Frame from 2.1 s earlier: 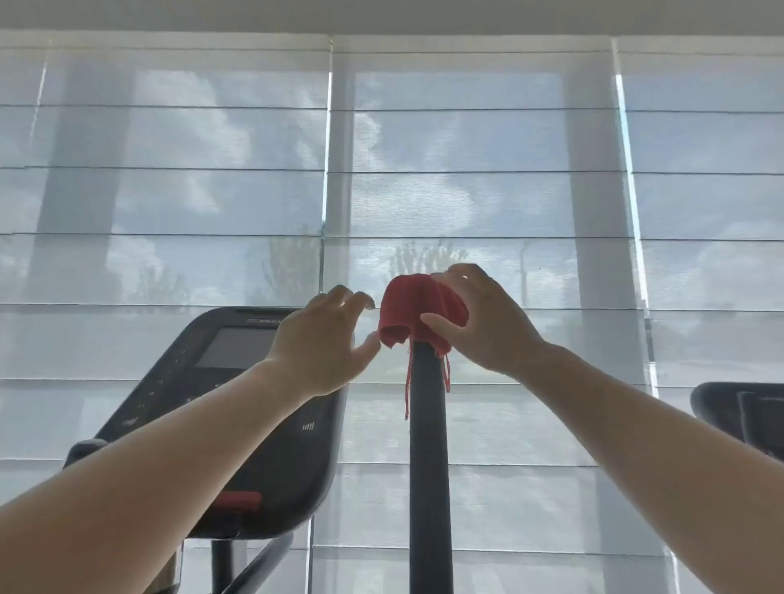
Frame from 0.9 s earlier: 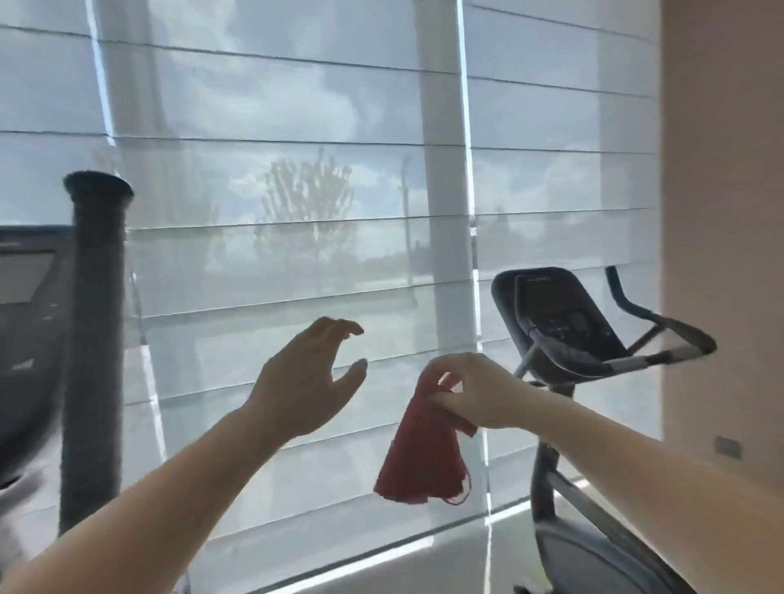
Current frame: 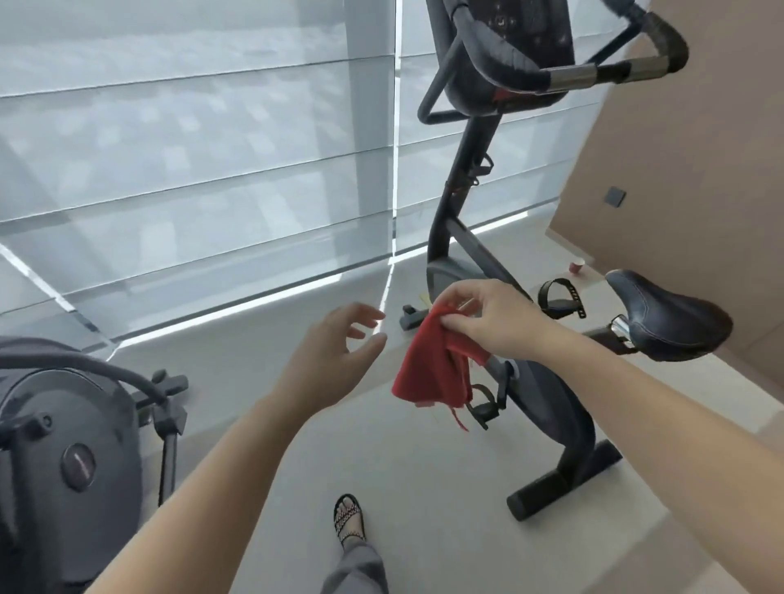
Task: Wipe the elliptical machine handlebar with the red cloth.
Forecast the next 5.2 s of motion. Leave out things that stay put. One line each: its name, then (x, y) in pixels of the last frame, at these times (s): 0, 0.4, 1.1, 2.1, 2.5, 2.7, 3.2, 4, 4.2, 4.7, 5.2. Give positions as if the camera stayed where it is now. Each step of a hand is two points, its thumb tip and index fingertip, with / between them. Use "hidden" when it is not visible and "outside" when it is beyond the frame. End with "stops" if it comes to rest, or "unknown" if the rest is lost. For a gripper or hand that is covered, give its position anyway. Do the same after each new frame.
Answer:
red cloth: (436, 365) (384, 232) (457, 49) (490, 39) (488, 44) (485, 41) (480, 46) (503, 48) (496, 43) (497, 43) (498, 49)
left hand: (383, 331)/(387, 317) (361, 203)/(366, 193) (436, 52)/(441, 41) (477, 30)/(488, 16) (471, 16)/(483, 25) (471, 19)/(484, 28) (465, 19)/(484, 13) (478, 12)/(492, 23) (483, 2)/(495, 29) (484, 7)/(494, 29) (476, 0)/(492, 26)
right hand: (436, 314)/(428, 311) (391, 203)/(386, 202) (473, 9)/(467, 4) (482, 39)/(500, 9) (482, 39)/(504, 17) (478, 40)/(500, 12) (476, 39)/(493, 20) (508, 26)/(516, 18) (494, 40)/(506, 13) (492, 43)/(499, 22) (498, 45)/(498, 33)

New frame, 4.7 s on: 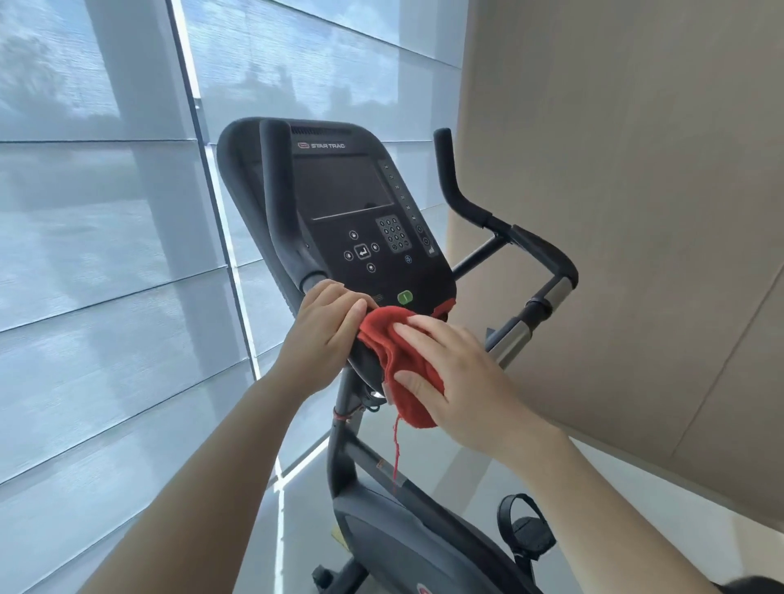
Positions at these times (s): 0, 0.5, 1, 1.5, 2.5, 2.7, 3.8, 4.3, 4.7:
red cloth: (402, 359) (403, 362) (368, 333) (378, 338) (355, 358) (343, 340) (397, 358) (413, 354) (388, 334)
left hand: (356, 295)/(377, 311) (342, 296)/(374, 311) (320, 317)/(351, 290) (338, 325)/(353, 294) (317, 315)/(334, 278) (315, 313)/(334, 280) (314, 317)/(331, 277) (325, 301)/(337, 283) (342, 318)/(347, 299)
right hand: (396, 368)/(390, 320) (401, 358)/(394, 334) (368, 315)/(373, 292) (370, 319)/(392, 292) (353, 357)/(358, 332) (343, 330)/(351, 308) (402, 339)/(405, 326) (412, 333)/(416, 324) (384, 317)/(379, 296)

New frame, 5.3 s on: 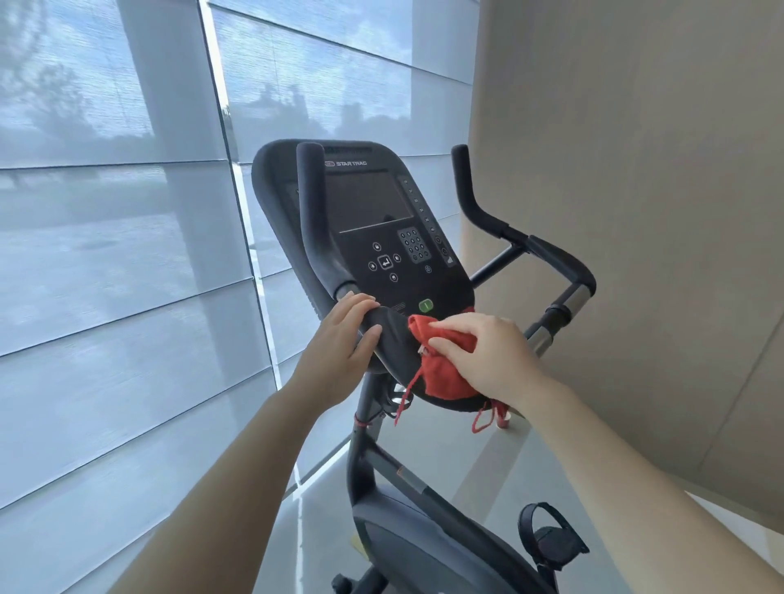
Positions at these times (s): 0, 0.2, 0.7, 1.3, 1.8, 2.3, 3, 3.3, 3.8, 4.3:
red cloth: (443, 360) (465, 366) (488, 375) (474, 385) (414, 384) (421, 394) (472, 372) (461, 365) (478, 372) (436, 341)
left hand: (378, 324)/(380, 307) (379, 324)/(380, 307) (379, 322)/(381, 307) (386, 326)/(393, 303) (387, 343)/(394, 305) (384, 337)/(392, 302) (381, 333)/(393, 308) (400, 334)/(405, 316) (395, 334)/(408, 318) (356, 303)/(366, 288)
right hand: (431, 338)/(426, 326) (448, 329)/(442, 320) (474, 337)/(468, 331) (472, 366)/(454, 345) (415, 370)/(415, 343) (427, 373)/(427, 347) (475, 341)/(469, 329) (456, 339)/(447, 332) (477, 357)/(464, 346) (426, 304)/(417, 297)

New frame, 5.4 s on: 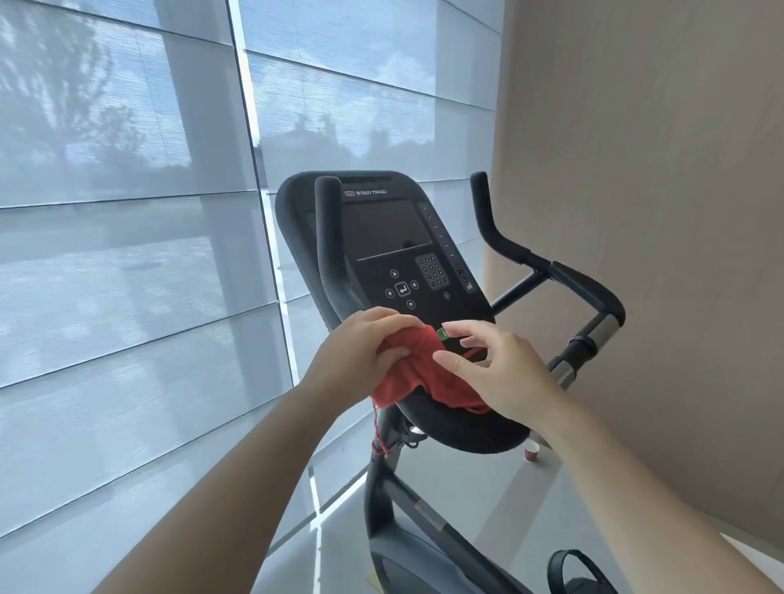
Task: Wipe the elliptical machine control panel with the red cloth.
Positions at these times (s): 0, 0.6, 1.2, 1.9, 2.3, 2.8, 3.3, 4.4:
red cloth: (419, 367) (326, 227) (329, 249) (331, 261) (338, 286) (356, 300) (366, 329) (317, 280)
left hand: (404, 348)/(422, 324) (308, 209)/(316, 183) (320, 245)/(335, 228) (322, 258)/(340, 248) (332, 283)/(346, 274) (355, 291)/(366, 278) (368, 327)/(383, 319) (301, 261)/(314, 251)
right hand: (434, 353)/(439, 322) (358, 291)/(371, 270) (358, 325)/(373, 316) (362, 329)/(378, 327) (375, 326)/(380, 326) (392, 322)/(393, 318) (429, 351)/(425, 360) (373, 323)/(383, 314)

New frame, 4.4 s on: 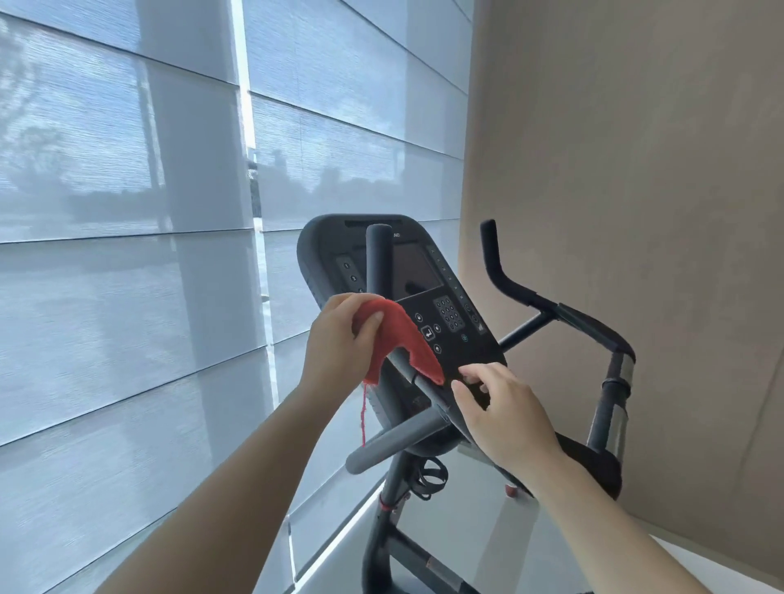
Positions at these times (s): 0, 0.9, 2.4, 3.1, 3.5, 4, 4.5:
red cloth: (392, 333) (371, 275) (389, 355) (415, 367) (437, 376) (429, 349) (392, 256)
left hand: (374, 314)/(388, 303) (361, 257)/(360, 230) (381, 345)/(369, 312) (401, 358)/(387, 325) (440, 368)/(449, 351) (427, 327)/(438, 317) (404, 259)/(409, 251)
right hand: (457, 378)/(457, 367) (448, 366)/(444, 363) (446, 372)/(446, 379) (535, 405)/(513, 418) (542, 404)/(524, 425) (524, 388)/(508, 403) (512, 387)/(499, 401)

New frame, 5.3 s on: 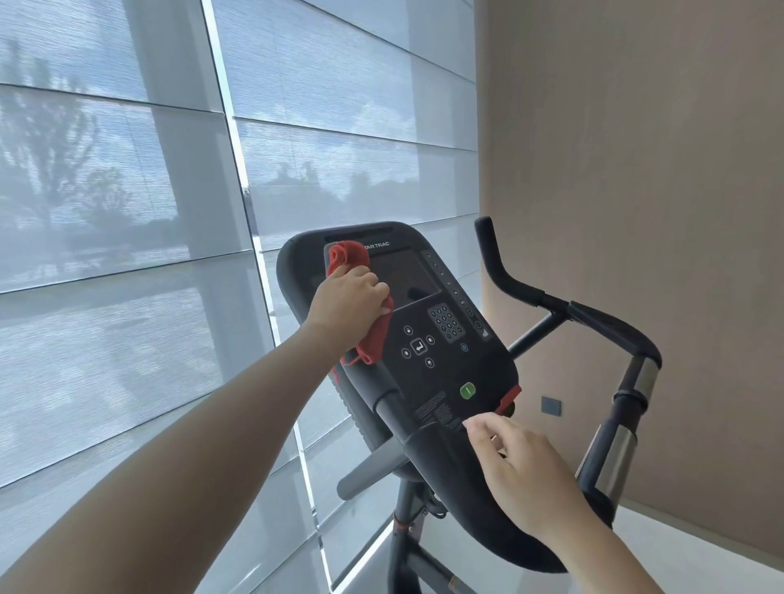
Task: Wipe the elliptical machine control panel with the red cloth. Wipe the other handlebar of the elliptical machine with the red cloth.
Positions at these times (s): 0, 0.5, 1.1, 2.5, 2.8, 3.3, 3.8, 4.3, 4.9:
red cloth: (364, 301) (386, 378) (406, 393) (484, 464) (508, 496) (508, 481) (512, 486) (511, 488) (536, 514)
left hand: (390, 303)/(378, 298) (410, 365)/(410, 362) (430, 386)/(430, 385) (507, 452)/(496, 438) (533, 489)/(525, 471) (532, 459)/(515, 445) (537, 466)/(519, 443) (537, 459)/(516, 433) (443, 457)/(441, 429)
right hand: (471, 418)/(460, 426) (515, 432)/(494, 435) (526, 432)/(505, 433) (558, 429)/(539, 452) (576, 432)/(566, 455) (590, 429)/(576, 461) (591, 444)/(580, 465) (599, 445)/(575, 467) (555, 472)/(534, 450)

